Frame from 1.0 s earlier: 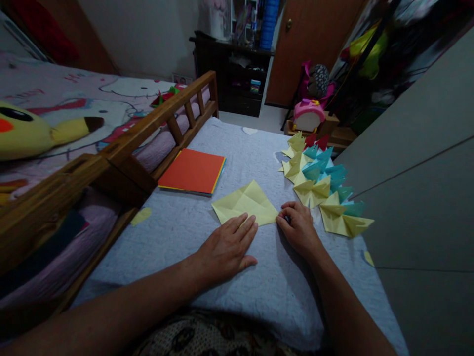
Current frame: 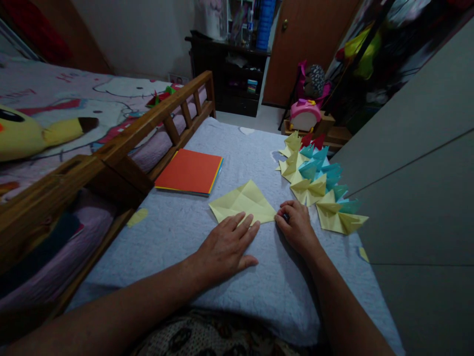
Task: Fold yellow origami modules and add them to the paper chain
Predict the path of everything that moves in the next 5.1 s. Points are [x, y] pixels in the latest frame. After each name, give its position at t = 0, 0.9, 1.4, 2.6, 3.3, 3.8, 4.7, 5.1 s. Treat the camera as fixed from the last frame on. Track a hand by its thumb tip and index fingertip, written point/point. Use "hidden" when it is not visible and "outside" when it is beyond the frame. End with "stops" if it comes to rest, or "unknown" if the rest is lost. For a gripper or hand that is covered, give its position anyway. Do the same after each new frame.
right hand: [278, 215]/[277, 218] [279, 216]/[277, 217] [262, 218]/[276, 218] [277, 217]/[277, 218] [285, 216]/[279, 214] [268, 218]/[278, 213] [280, 213]/[280, 211] [273, 217]/[280, 211]

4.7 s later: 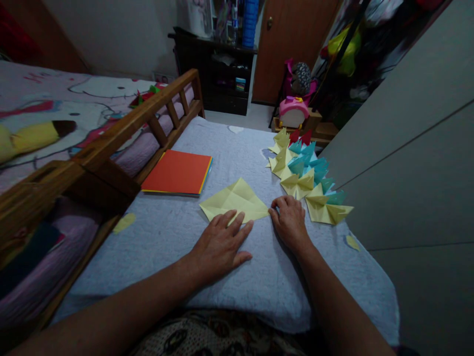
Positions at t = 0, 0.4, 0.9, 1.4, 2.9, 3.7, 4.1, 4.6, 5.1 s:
yellow origami paper sheet: [235, 202] [236, 202] [236, 202] [235, 202] [235, 205] [236, 206] [236, 206] [241, 205] [243, 210]
left hand: [249, 254]/[252, 225] [249, 253]/[252, 224] [250, 254]/[252, 224] [249, 252]/[249, 223] [216, 254]/[219, 236] [212, 252]/[219, 235] [211, 227]/[217, 203] [225, 241]/[237, 227] [225, 223]/[232, 221]
right hand: [272, 209]/[272, 207] [265, 213]/[271, 207] [274, 207]/[273, 206] [257, 228]/[246, 225] [250, 244]/[247, 223] [282, 225]/[281, 216] [262, 229]/[259, 215] [258, 220]/[249, 200] [256, 233]/[240, 209]

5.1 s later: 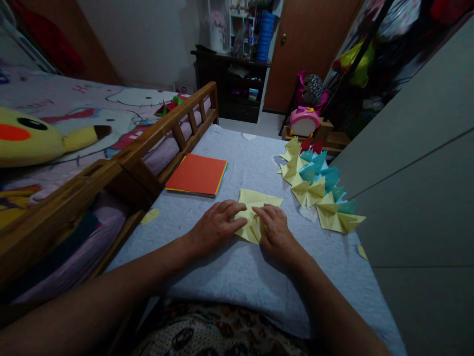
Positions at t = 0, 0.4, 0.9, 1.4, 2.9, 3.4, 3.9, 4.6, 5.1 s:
yellow origami paper sheet: [255, 213] [251, 202] [250, 207] stops
left hand: [238, 223]/[245, 222] [247, 229]/[242, 234] [242, 228]/[241, 232] [241, 219]/[236, 225] [239, 218]/[239, 209] [238, 216]/[239, 209] [238, 216]/[239, 208] [240, 225]/[241, 225] [246, 243]/[250, 225]
right hand: [267, 236]/[252, 212] [279, 222]/[271, 226] [271, 232]/[264, 220] [273, 224]/[269, 226] [279, 219]/[277, 221] stops

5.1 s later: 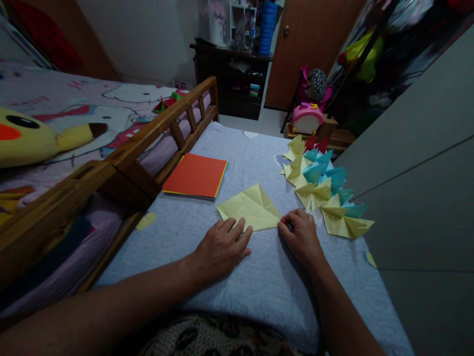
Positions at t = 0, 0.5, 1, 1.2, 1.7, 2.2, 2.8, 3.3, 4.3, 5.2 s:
left hand: [247, 249]/[251, 229] [252, 253]/[254, 232] [256, 265]/[260, 230] [256, 264]/[260, 229] [256, 263]/[260, 230] [256, 263]/[264, 232] [256, 263]/[264, 232] [255, 263]/[263, 232] [254, 262]/[262, 232] [253, 260]/[259, 231]
right hand: [281, 222]/[280, 225] [282, 222]/[280, 224] [287, 220]/[285, 223] [292, 222]/[287, 219] [284, 222]/[281, 223] [285, 221]/[284, 224] [279, 221]/[284, 224] [290, 218]/[286, 220] [286, 221]/[284, 223] [291, 217]/[289, 219]

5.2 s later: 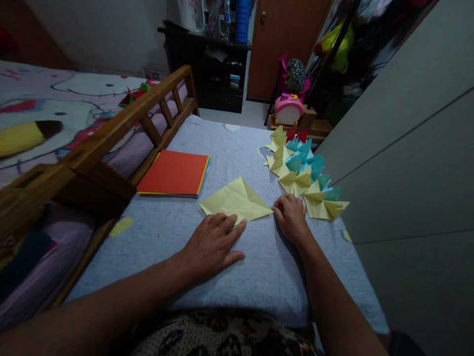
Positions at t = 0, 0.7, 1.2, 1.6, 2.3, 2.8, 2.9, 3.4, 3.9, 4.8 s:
yellow origami paper sheet: [236, 201] [236, 201] [235, 204] [235, 203] [236, 205] [234, 205] [237, 206] [233, 212] stops
left hand: [241, 252]/[246, 223] [240, 251]/[244, 225] [221, 254]/[224, 233] [217, 252]/[220, 234] [211, 248]/[219, 233] [203, 226]/[220, 209] [206, 225]/[223, 213] [212, 222]/[220, 222] [235, 238]/[235, 243] [226, 239]/[227, 245]
right hand: [276, 207]/[274, 208] [248, 237]/[241, 227] [228, 253]/[225, 227] [249, 244]/[246, 224] [280, 225]/[277, 213] [261, 226]/[249, 206] [259, 225]/[247, 205] [262, 218]/[254, 218] [270, 220]/[247, 208] [265, 221]/[259, 223]

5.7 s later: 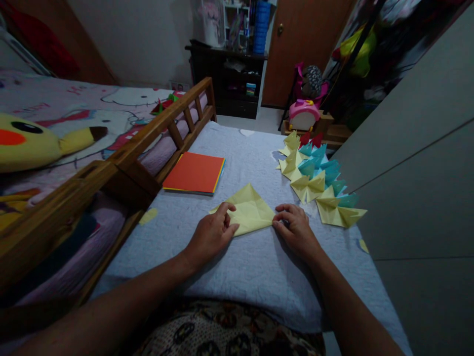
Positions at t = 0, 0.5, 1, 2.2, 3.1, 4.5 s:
left hand: [235, 224]/[236, 215] [233, 222]/[233, 210] [233, 222]/[233, 210] [232, 222]/[232, 211] [238, 241]/[244, 229] [250, 268]/[254, 231]

